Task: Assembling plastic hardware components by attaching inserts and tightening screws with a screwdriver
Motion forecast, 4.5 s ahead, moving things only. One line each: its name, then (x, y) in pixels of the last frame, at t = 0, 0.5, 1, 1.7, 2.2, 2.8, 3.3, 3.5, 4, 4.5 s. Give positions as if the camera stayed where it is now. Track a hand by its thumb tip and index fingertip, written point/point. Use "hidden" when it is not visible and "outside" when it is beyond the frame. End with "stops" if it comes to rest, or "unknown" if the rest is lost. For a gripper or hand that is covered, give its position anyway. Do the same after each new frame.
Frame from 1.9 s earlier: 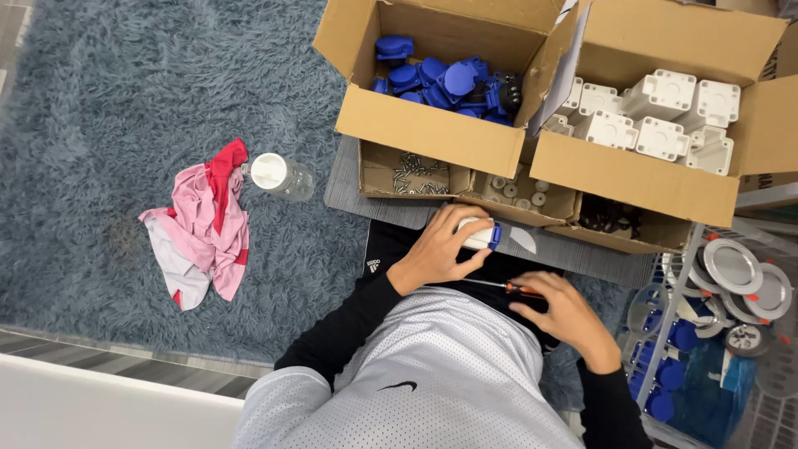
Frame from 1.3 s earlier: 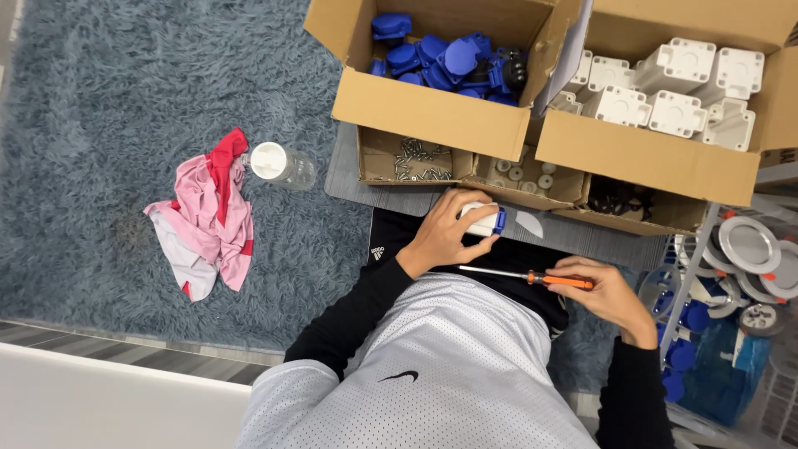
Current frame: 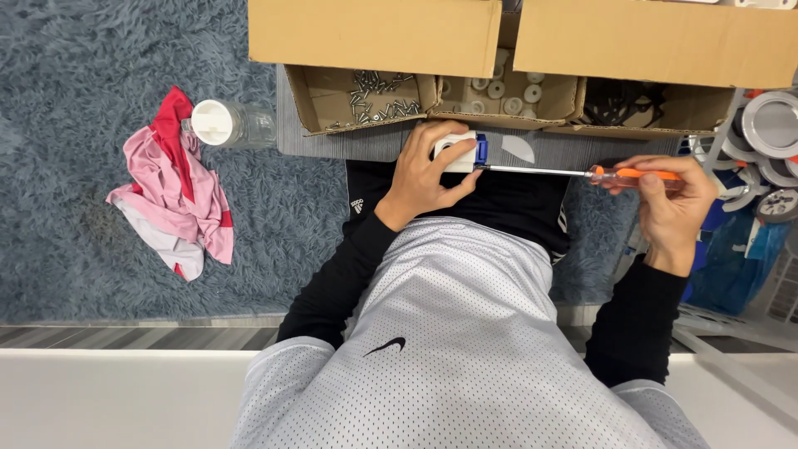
right hand: (645, 175)/(642, 167) (633, 170)/(627, 164) (615, 188)/(621, 161) (629, 159)/(613, 160) (630, 161)/(613, 153) (630, 157)/(615, 154) (627, 158)/(609, 152) (619, 168)/(621, 151) stops

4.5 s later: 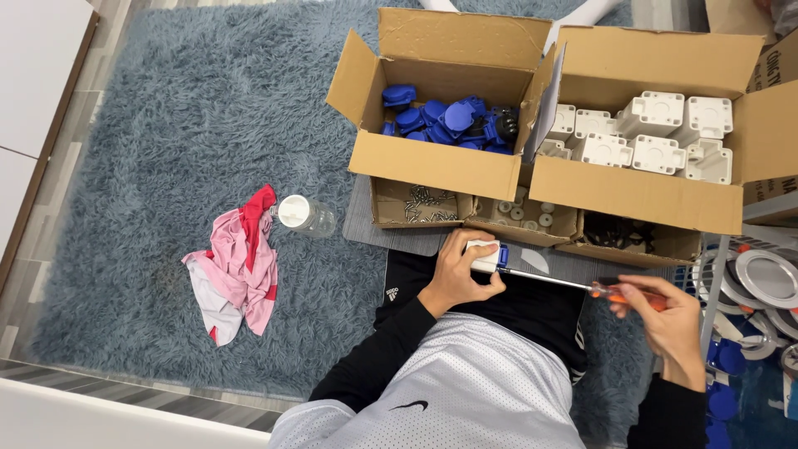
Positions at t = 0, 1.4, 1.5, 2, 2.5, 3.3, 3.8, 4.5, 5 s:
orange-handled screwdriver: (587, 288) (589, 288) (589, 287) (590, 288) (589, 288) (595, 289) (602, 290) (611, 291) (611, 291)
left hand: (496, 270)/(493, 248) (496, 269)/(494, 249) (497, 270)/(493, 249) (496, 270)/(494, 248) (497, 270)/(493, 248) (501, 272)/(494, 248) (504, 269)/(504, 264) (492, 263)/(489, 255) (444, 209)/(441, 213)
right hand: (624, 290)/(621, 279) (634, 281)/(617, 277) (629, 286)/(621, 280) (629, 290)/(619, 280) (627, 290)/(621, 280) (633, 299)/(629, 290) (642, 302)/(641, 293) (656, 304)/(654, 294) (658, 308)/(657, 296)

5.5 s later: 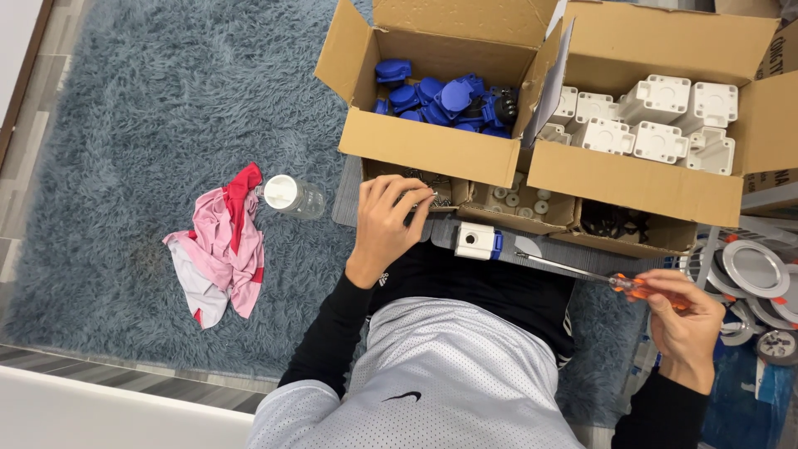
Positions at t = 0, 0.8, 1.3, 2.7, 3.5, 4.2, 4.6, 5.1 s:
orange-handled screwdriver: (605, 278) (599, 271) (598, 272) (585, 275) (584, 276) (581, 279) (581, 277) (578, 271)
left hand: (430, 196)/(429, 196) (476, 252)/(476, 242) (501, 267)/(491, 227) (494, 259)/(495, 245) (492, 257)/(496, 243) (489, 259)/(495, 243) (489, 257)/(497, 242) (488, 253)/(496, 238)
right hand: (650, 295)/(649, 284) (639, 291)/(639, 276) (647, 282)/(645, 274) (632, 283)/(631, 276) (630, 280)/(630, 278) (630, 280)/(626, 278) (632, 278)/(623, 277) (611, 285)/(611, 271)

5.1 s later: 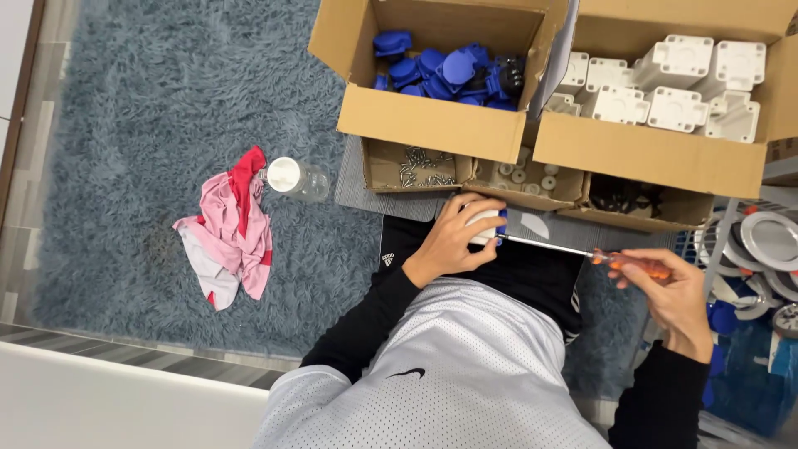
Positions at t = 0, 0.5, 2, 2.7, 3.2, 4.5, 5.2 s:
right hand: (623, 268)/(623, 254) (636, 251)/(620, 252) (626, 262)/(620, 246) (627, 256)/(624, 247) (628, 256)/(625, 246) (624, 263)/(628, 246) (636, 250)/(622, 245)

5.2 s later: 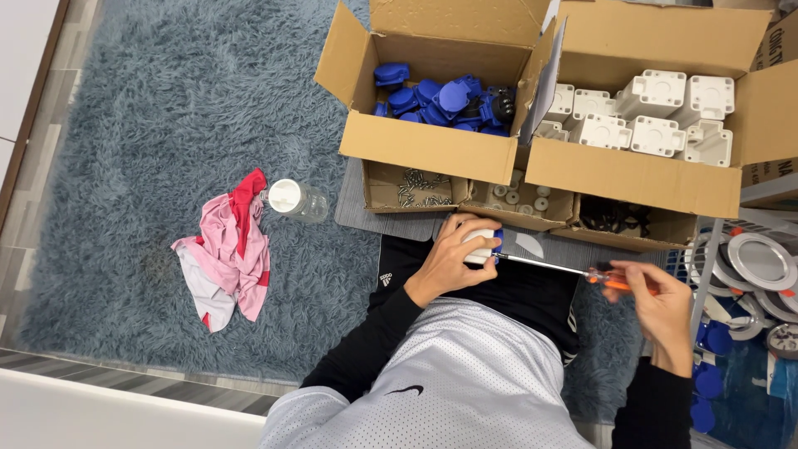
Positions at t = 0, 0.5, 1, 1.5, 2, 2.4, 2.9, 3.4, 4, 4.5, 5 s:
orange-handled screwdriver: (582, 273) (586, 274) (591, 274) (594, 273) (602, 275) (601, 276) (601, 277) (600, 277) (600, 268) (594, 269) (601, 269)
left hand: (492, 256)/(498, 246) (495, 257)/(497, 247) (498, 257)/(498, 247) (503, 256)/(504, 249) (501, 252)/(498, 242) (459, 201)/(450, 197) (444, 194)/(440, 193) (437, 199)/(439, 197) (474, 249)/(472, 244) (493, 264)/(485, 226) (487, 257)/(492, 234)
right hand: (626, 268)/(612, 264) (623, 278)/(620, 266) (625, 285)/(627, 275) (626, 287)/(632, 276) (640, 291)/(647, 279) (640, 291)/(646, 281) (641, 292)/(646, 281) (640, 292)/(646, 283) (638, 289)/(642, 275) (644, 276)/(643, 269) (653, 276)/(652, 269)

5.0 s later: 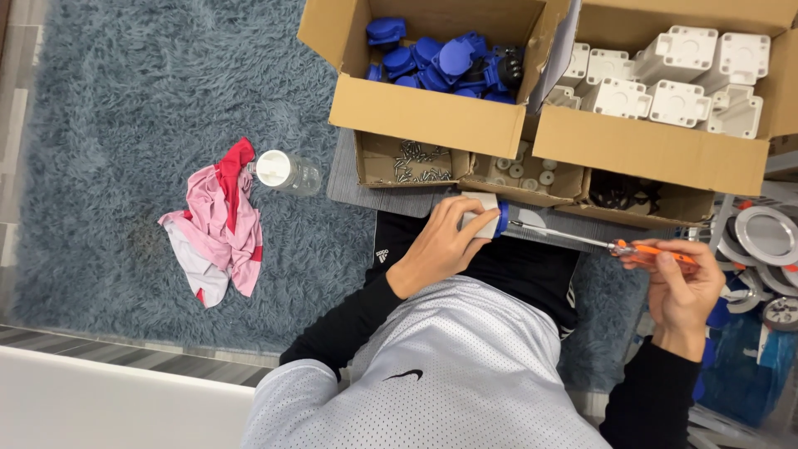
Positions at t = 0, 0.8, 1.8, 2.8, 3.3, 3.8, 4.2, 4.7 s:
orange-handled screwdriver: (606, 246) (592, 250) stops
left hand: (489, 235)/(495, 211) (501, 231)/(498, 217) (496, 230)/(508, 217) stops
right hand: (661, 254)/(661, 247) (642, 254)/(647, 251) (623, 260)/(622, 247) (622, 261)/(622, 244) (619, 263)/(625, 244) (620, 261)/(628, 246) (624, 257)/(626, 244) (625, 251)/(626, 241)

